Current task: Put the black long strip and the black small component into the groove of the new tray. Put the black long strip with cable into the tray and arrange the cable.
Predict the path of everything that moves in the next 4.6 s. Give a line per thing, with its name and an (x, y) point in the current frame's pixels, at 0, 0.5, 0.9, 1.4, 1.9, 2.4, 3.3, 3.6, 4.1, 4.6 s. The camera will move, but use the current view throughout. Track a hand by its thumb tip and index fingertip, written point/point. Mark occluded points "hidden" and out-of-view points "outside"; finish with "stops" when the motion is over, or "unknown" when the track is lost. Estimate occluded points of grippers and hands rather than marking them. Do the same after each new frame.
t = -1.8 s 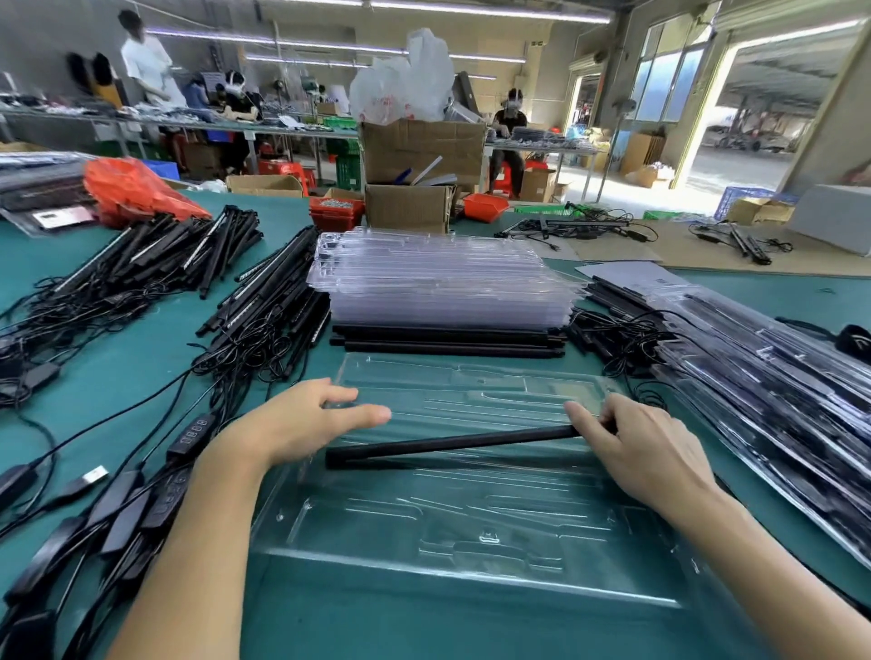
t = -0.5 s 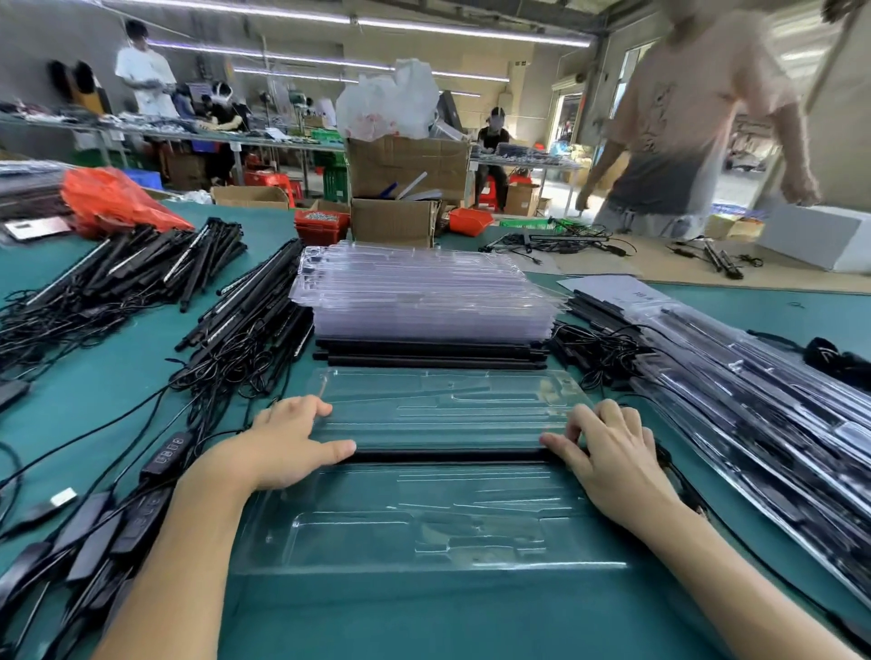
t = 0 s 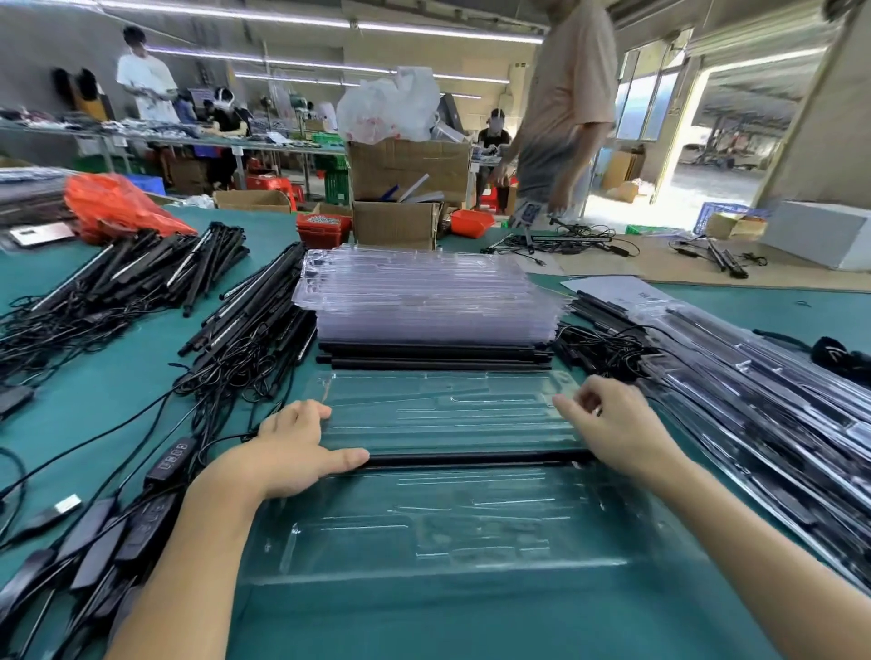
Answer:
small black pointed stake: hidden hidden hidden (519, 369) (529, 502) stops
black folding LED light strip with cable: hidden hidden hidden hidden hidden hidden hidden hidden (288, 340) (238, 270)
left hand: (366, 448)/(329, 406) (365, 445)/(328, 406) (367, 444)/(331, 405) (368, 443)/(330, 406) (369, 446)/(331, 410) (369, 445)/(330, 409) (302, 394)/(280, 388) (287, 374)/(258, 364) (296, 361)/(273, 381) (245, 302)/(247, 355)
right hand: (552, 397)/(572, 417) (558, 376)/(568, 361) (559, 371)/(577, 376) (551, 353)/(552, 358) (567, 510)/(555, 501) (550, 433)/(567, 449) stops

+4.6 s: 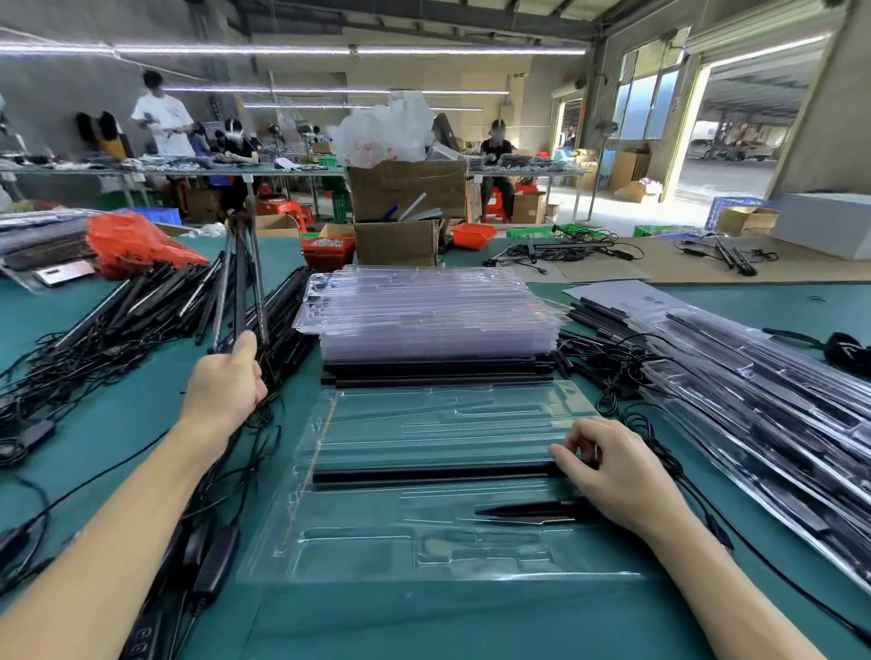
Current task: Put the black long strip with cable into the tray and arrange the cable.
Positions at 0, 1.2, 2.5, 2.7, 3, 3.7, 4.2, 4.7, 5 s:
black folding LED light strip with cable: (241, 302) (538, 347) (554, 395) (555, 401) (585, 400) (611, 401) stops
left hand: (249, 332)/(252, 382) (481, 456)/(460, 503) (472, 335)/(481, 379) (531, 332)/(517, 303) (436, 511)/(432, 497) (486, 315)/(523, 349) (560, 297)/(565, 257) (518, 569)/(426, 558) (528, 621)/(477, 617)
right hand: (550, 448)/(572, 463) (508, 408)/(508, 401) (498, 412)/(519, 416) (503, 415)/(526, 423) (525, 412)/(546, 418) (536, 408)/(576, 401) (530, 400)/(578, 400) (537, 399)/(571, 409) (534, 402)/(581, 408)

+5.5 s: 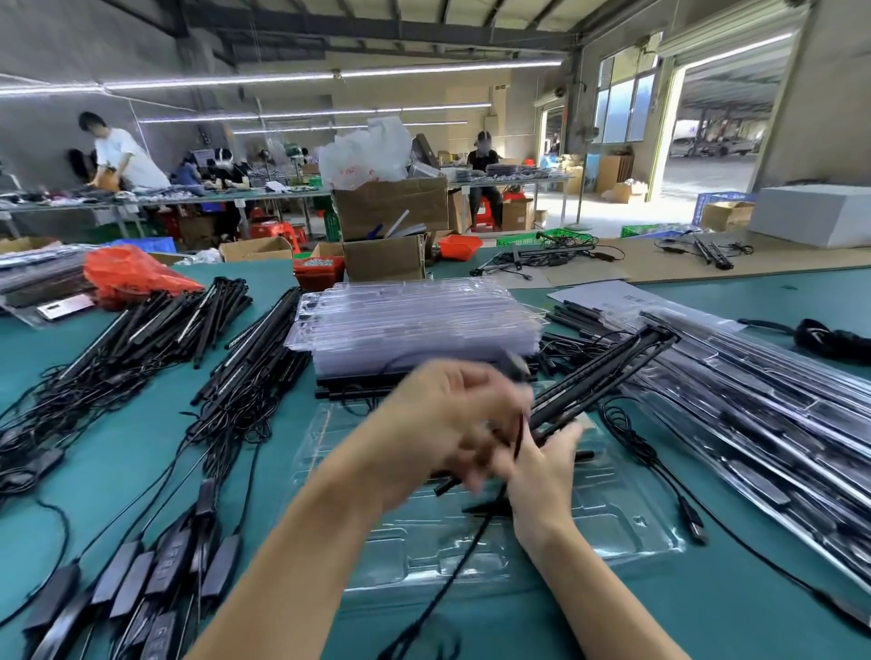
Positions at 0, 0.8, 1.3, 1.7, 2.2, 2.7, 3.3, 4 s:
black folding LED light strip with cable: (577, 392) (576, 389) (587, 378) (603, 328) (414, 382) (420, 428) (448, 454) (440, 435)
left hand: (535, 402)/(528, 425) (350, 387)/(352, 392) (372, 443)/(330, 410) (369, 453)/(345, 420) (371, 450)/(348, 427) (277, 433)/(296, 405) (300, 429)/(297, 409) (278, 433)/(278, 413)
right hand: (512, 389)/(534, 395) (519, 402)/(539, 408) (539, 388)/(569, 386) (583, 303)/(563, 312) (484, 432)/(483, 408) (509, 455)/(497, 425) (551, 388)/(530, 375) (582, 420)/(602, 393)

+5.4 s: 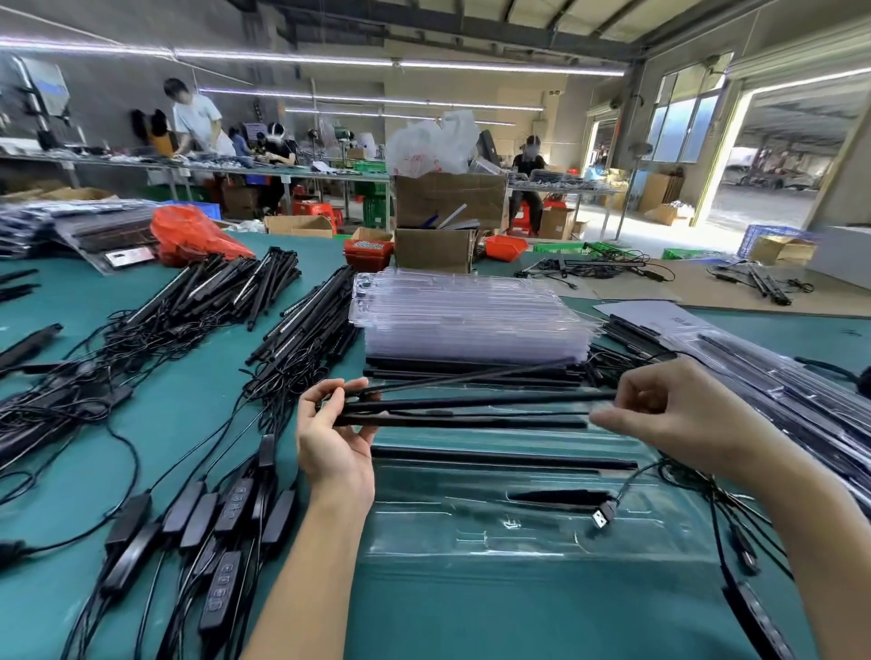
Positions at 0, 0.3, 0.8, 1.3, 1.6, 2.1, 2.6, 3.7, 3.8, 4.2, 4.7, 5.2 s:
black folding LED light strip with cable: (483, 403) (488, 386) (497, 459) (453, 526) (443, 529) (459, 443) (485, 454) (486, 445) (488, 443) (490, 445) (488, 458) (467, 401)
left hand: (341, 397)/(342, 383) (341, 396)/(342, 382) (343, 402)/(345, 375) (327, 386)/(329, 399) (322, 399)/(326, 407) (305, 387)/(329, 391) (354, 420)/(354, 396) (324, 430)/(326, 398) (321, 428)/(324, 398) (324, 429)/(327, 398) (323, 430)/(323, 403) (318, 437)/(317, 406)
right hand: (586, 419)/(626, 435) (597, 391)/(617, 417) (665, 347)/(609, 355) (548, 449)/(537, 461) (498, 598)/(520, 550) (548, 480)/(556, 477) (555, 454)/(557, 454) (642, 407)/(688, 457) (647, 394)/(696, 445) (662, 331)/(705, 377) (734, 432)/(780, 421) (711, 448)/(741, 436)

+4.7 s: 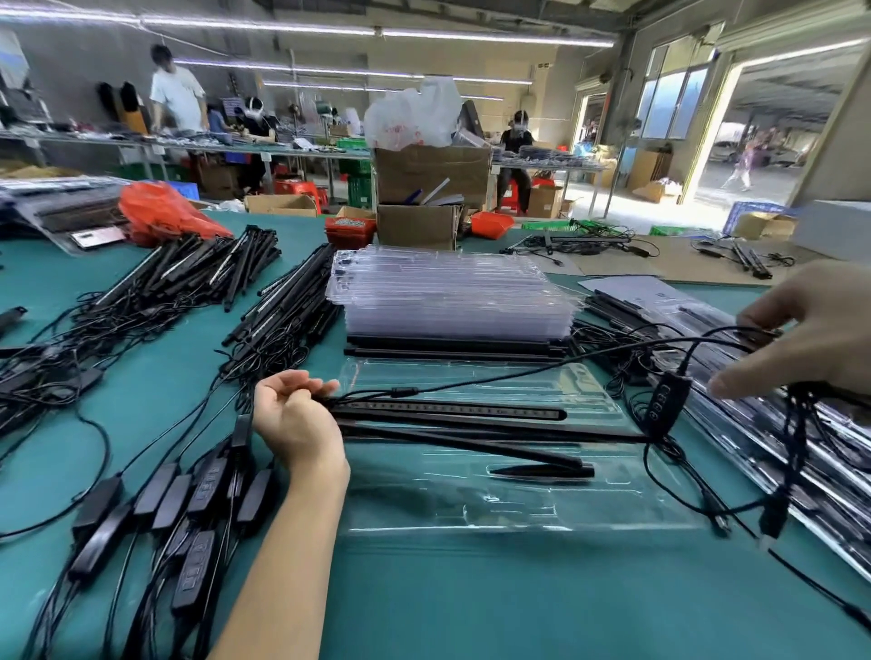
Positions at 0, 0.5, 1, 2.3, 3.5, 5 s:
black folding LED light strip with cable: (470, 427) (448, 372) (474, 440) (479, 447) stops
left hand: (304, 406)/(304, 379) (300, 413)/(297, 382) (314, 401)/(329, 378) (357, 382)/(335, 390) (414, 395)/(390, 398) (462, 459)/(446, 455)
right hand: (708, 392)/(754, 383) (687, 409)/(716, 398) (584, 376)/(608, 425) (673, 397)/(699, 458) (574, 446)/(609, 474) (577, 445)/(599, 469)

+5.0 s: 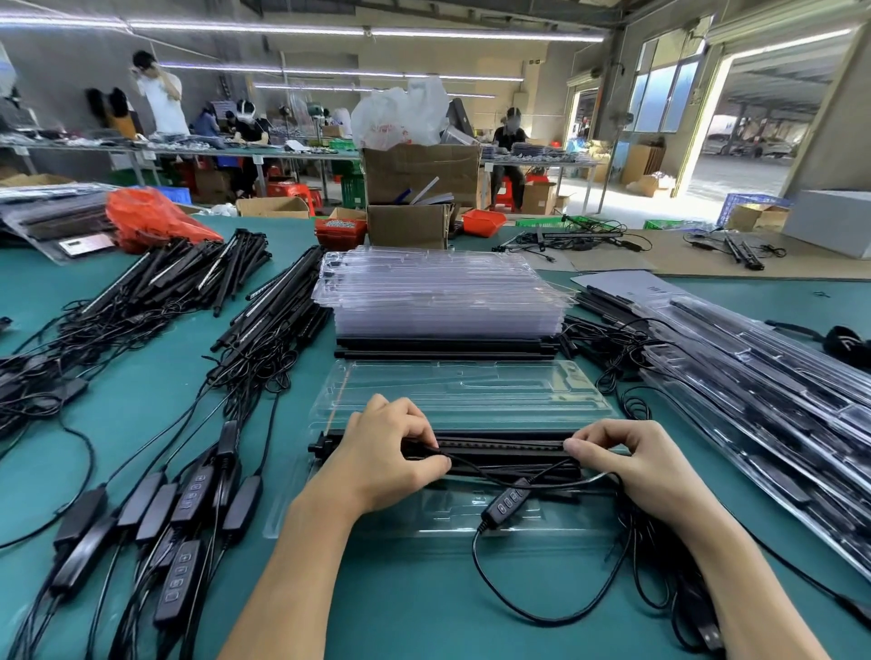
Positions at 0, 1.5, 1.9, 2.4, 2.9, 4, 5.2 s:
left hand: (452, 462)/(436, 457) (394, 395)/(370, 398) (394, 416)/(366, 404) (398, 413)/(368, 403) (398, 384)/(396, 405) (395, 394)/(407, 407) (396, 382)/(449, 388)
right hand: (567, 444)/(590, 468) (583, 430)/(608, 461) (506, 520)/(487, 489) (502, 508)/(447, 421) (463, 437)/(470, 437) (507, 412)/(497, 420) (536, 427)/(529, 396)

